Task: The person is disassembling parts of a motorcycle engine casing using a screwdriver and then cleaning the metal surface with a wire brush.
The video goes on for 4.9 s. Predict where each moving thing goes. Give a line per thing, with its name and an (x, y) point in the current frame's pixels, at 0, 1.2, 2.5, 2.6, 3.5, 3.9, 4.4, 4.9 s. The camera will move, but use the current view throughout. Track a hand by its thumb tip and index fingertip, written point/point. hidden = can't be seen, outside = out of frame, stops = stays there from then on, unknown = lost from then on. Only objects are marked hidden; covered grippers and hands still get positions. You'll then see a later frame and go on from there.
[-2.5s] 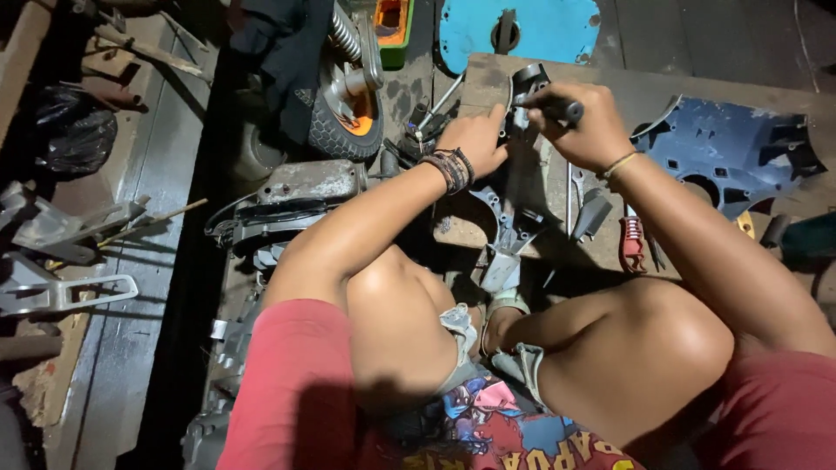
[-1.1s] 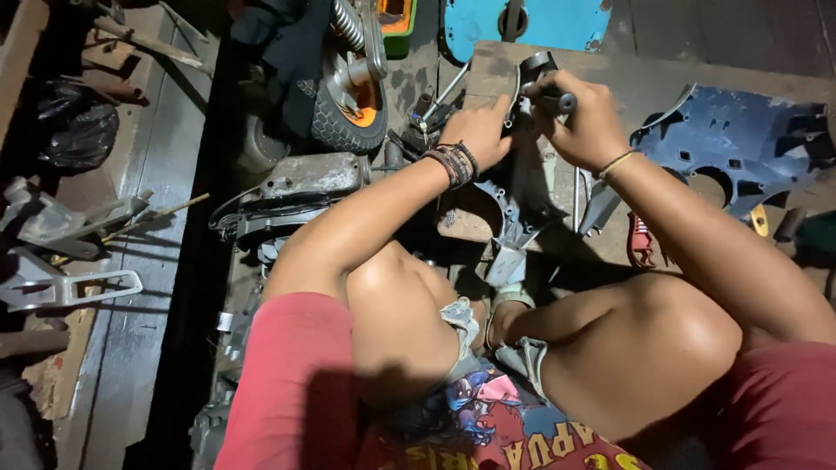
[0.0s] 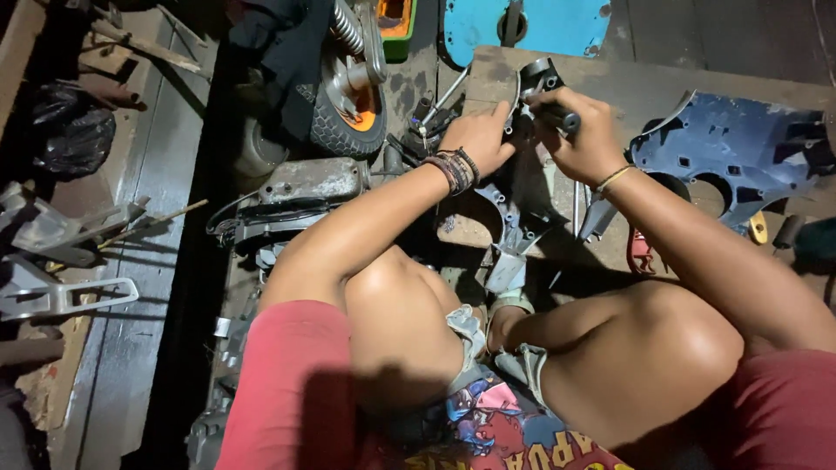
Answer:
black-handled screwdriver: (554, 115) (559, 103) (550, 122) (548, 123) (552, 115) (581, 88) (561, 102) (575, 100)
right hand: (541, 119)/(531, 109) (541, 112)/(538, 98) (538, 120)/(529, 109) (533, 122)/(528, 110) (537, 119)/(537, 100) (553, 90)/(558, 80) (533, 104)/(553, 99) (540, 91)/(544, 93)

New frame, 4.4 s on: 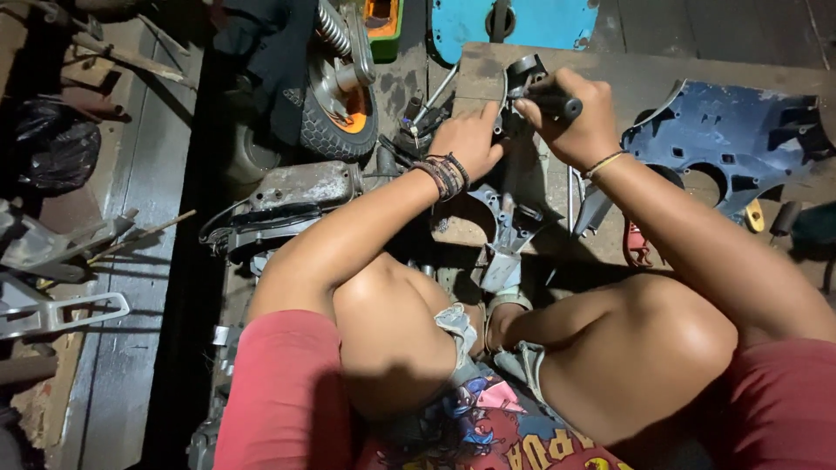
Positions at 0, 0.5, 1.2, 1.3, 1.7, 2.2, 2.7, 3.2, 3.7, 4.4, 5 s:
black-handled screwdriver: (551, 101) (565, 98) (556, 109) (565, 103) (549, 117) (548, 122) (558, 107) (553, 104) (564, 57) (586, 71) (576, 86)
left hand: (492, 142)/(487, 110) (495, 141)/(487, 112) (497, 141)/(487, 117) (495, 141)/(487, 114) (501, 140)/(488, 115) (499, 139)/(488, 117) (497, 143)/(487, 117) (491, 141)/(487, 116) (511, 142)/(489, 117) (513, 136)/(490, 119) (503, 139)/(488, 112)
right hand: (523, 103)/(543, 98) (529, 90)/(534, 92) (521, 98)/(526, 97) (526, 91)/(531, 92) (524, 118)/(522, 97) (521, 118)/(528, 112) (529, 106)/(533, 95) (527, 108)/(531, 94) (556, 30)/(557, 36) (566, 54)/(563, 65) (556, 71)/(557, 84)

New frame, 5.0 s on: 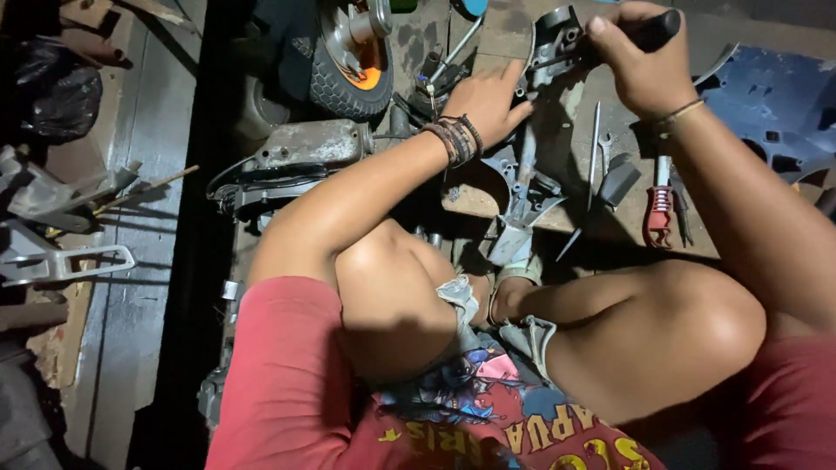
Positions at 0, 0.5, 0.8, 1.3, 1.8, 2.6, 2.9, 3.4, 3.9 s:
black-handled screwdriver: (614, 43) (586, 79) (580, 79) (588, 75) (584, 56) (564, 80) (551, 111) (543, 131) (566, 115)
left hand: (526, 102)/(512, 71) (514, 116)/(509, 73) (513, 118)/(510, 77) (510, 119)/(510, 77) (504, 113)/(510, 74) (511, 116)/(514, 76) (514, 117)/(511, 86) (510, 120)/(503, 94) (516, 119)/(506, 85)
right hand: (593, 25)/(593, 40) (552, 76)/(562, 77) (548, 78)/(555, 85) (552, 73)/(557, 78) (546, 56)/(555, 66) (534, 76)/(553, 85) (546, 121)/(540, 99) (538, 123)/(535, 112) (541, 115)/(548, 97)

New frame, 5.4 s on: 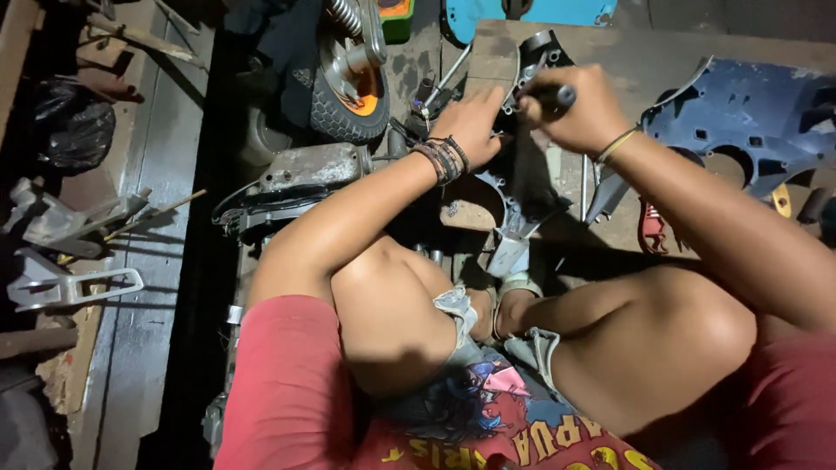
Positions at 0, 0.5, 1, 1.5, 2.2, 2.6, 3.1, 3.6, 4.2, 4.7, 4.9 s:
black-handled screwdriver: (550, 95) (537, 115) (558, 105) (584, 77) (581, 73) (527, 130) (578, 77) (582, 81) (541, 108) (566, 90) (548, 101)
left hand: (492, 134)/(495, 97) (483, 131)/(494, 97) (499, 132)/(496, 91) (503, 130)/(491, 100) (500, 128)/(490, 98) (494, 129)/(488, 100) (498, 129)/(488, 97) (499, 134)/(486, 100) (494, 137)/(489, 91) (500, 136)/(486, 109) (497, 134)/(484, 111)
right hand: (531, 104)/(526, 98) (536, 122)/(525, 116) (538, 110)/(535, 100) (551, 80)/(547, 74) (549, 76)/(546, 74) (522, 132)/(522, 117) (548, 75)/(547, 74) (552, 87)/(551, 80) (524, 117)/(529, 105) (537, 92)/(542, 93) (530, 98)/(531, 91)

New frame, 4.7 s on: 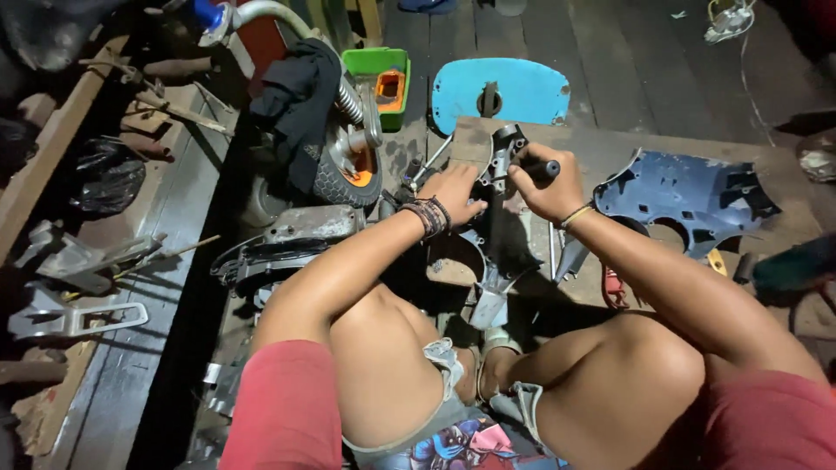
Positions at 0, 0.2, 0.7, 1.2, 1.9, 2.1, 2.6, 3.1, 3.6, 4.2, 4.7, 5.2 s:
black-handled screwdriver: (536, 167) (522, 176) (510, 193) (499, 196) (534, 160) (526, 175) (524, 177) (516, 200) (510, 210) (509, 197) (505, 198) (547, 153)
right hand: (512, 169)/(516, 170) (506, 173)/(508, 167) (501, 201)/(502, 188) (498, 202)/(494, 182) (504, 162)/(508, 168) (501, 174)/(505, 172) (499, 176)/(501, 174) (505, 201)/(508, 187) (501, 200)/(508, 193) (501, 196)/(504, 186) (500, 201)/(498, 191) (513, 154)/(515, 161)

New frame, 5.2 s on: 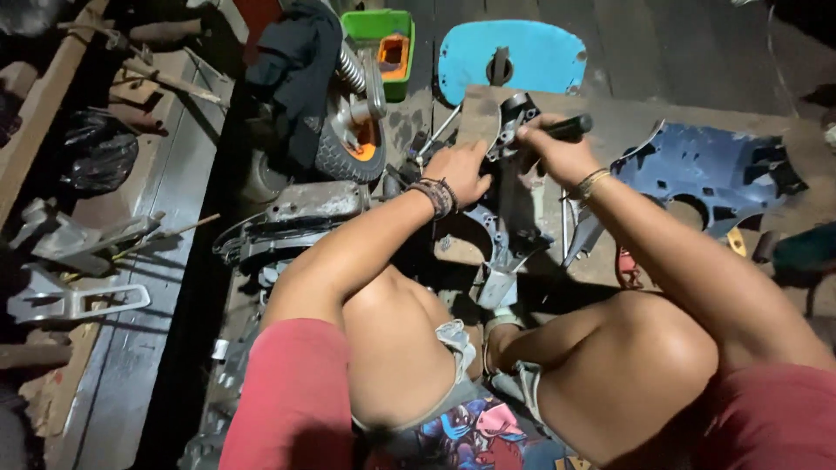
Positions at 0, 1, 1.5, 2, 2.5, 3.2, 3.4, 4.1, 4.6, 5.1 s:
black-handled screwdriver: (558, 131) (540, 143) (557, 126) (552, 124) (511, 105) (543, 103) (580, 107) (549, 109) (544, 123) (541, 135)
right hand: (521, 131)/(523, 138) (515, 141)/(518, 146) (526, 134)/(525, 145) (523, 129)/(522, 138) (498, 110)/(511, 119) (512, 107)/(523, 118) (564, 87)/(563, 105) (522, 111)/(530, 102) (517, 129)/(515, 119) (519, 133)/(522, 121)

